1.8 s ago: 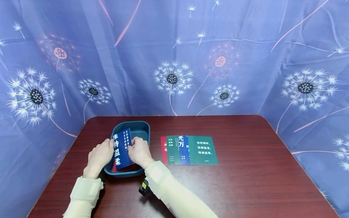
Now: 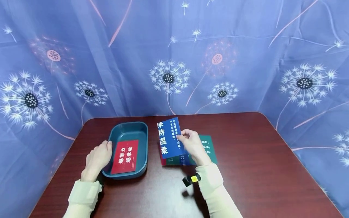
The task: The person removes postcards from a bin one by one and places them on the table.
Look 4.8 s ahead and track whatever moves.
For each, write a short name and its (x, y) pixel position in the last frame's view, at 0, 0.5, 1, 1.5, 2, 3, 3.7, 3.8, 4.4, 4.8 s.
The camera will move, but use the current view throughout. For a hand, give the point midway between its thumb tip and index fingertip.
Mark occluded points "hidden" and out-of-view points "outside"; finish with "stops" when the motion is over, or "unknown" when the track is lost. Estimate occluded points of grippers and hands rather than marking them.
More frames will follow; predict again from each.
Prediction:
blue postcard reading 保持温柔: (171, 138) (183, 141) (197, 142) (211, 145) (209, 149) stops
right hand: (178, 137) (191, 136) (207, 137) (220, 141) (219, 145) (220, 145) (222, 145) (221, 144) (201, 134) (171, 137)

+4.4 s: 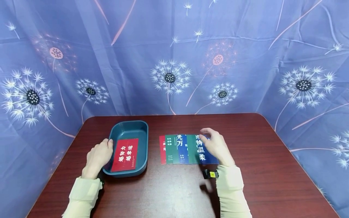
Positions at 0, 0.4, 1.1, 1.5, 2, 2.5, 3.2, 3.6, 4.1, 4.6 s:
red postcard reading 越努力越幸运: (125, 154) (125, 154) (125, 154) (123, 155) (124, 155) (122, 153) (123, 149) (126, 147) (134, 147) (148, 139)
right hand: (202, 134) (171, 136) (133, 143) (129, 145) (134, 142) (130, 147) (131, 144) (133, 144) (143, 142) (158, 138)

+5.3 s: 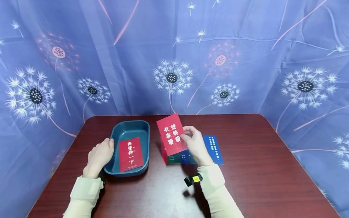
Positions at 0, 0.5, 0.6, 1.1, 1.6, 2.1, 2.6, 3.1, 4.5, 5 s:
red postcard reading 越努力越幸运: (172, 134) (194, 133) (198, 133) (213, 139) (220, 144) (218, 146) (216, 147) (216, 148) (216, 151) (216, 151)
right hand: (182, 132) (205, 130) (208, 130) (224, 134) (230, 141) (227, 143) (226, 144) (228, 144) (228, 131) (194, 123)

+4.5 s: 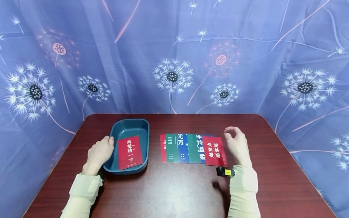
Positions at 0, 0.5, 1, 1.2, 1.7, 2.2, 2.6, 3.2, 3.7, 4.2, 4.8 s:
red postcard reading 再坚持一下: (130, 153) (130, 153) (130, 153) (130, 153) (129, 153) (124, 152) (123, 149) (122, 148) (124, 147) (127, 144) (138, 140)
right hand: (228, 131) (194, 123) (145, 128) (136, 130) (135, 137) (133, 138) (129, 142) (129, 145) (133, 144) (136, 143) (152, 130)

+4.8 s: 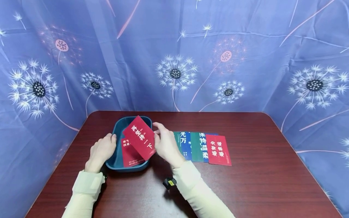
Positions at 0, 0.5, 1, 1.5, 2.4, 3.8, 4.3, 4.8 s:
red postcard reading 再坚持一下: (141, 138) (162, 137) (189, 130) (213, 129) (225, 144) (221, 150) stops
right hand: (155, 129) (175, 135) (202, 128) (226, 128) (237, 140) (239, 144) (221, 134) (186, 129)

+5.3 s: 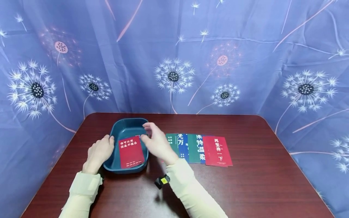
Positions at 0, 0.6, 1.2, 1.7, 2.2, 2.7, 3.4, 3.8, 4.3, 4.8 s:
red postcard reading 你可以哭但是不能怂: (131, 152) (131, 152) (124, 152) (124, 149) (127, 145) (131, 141) (156, 132) (179, 132) (205, 133) (229, 140)
right hand: (144, 130) (131, 135) (135, 137) (133, 139) (133, 137) (137, 133) (166, 123) (189, 123) (215, 127) (238, 134)

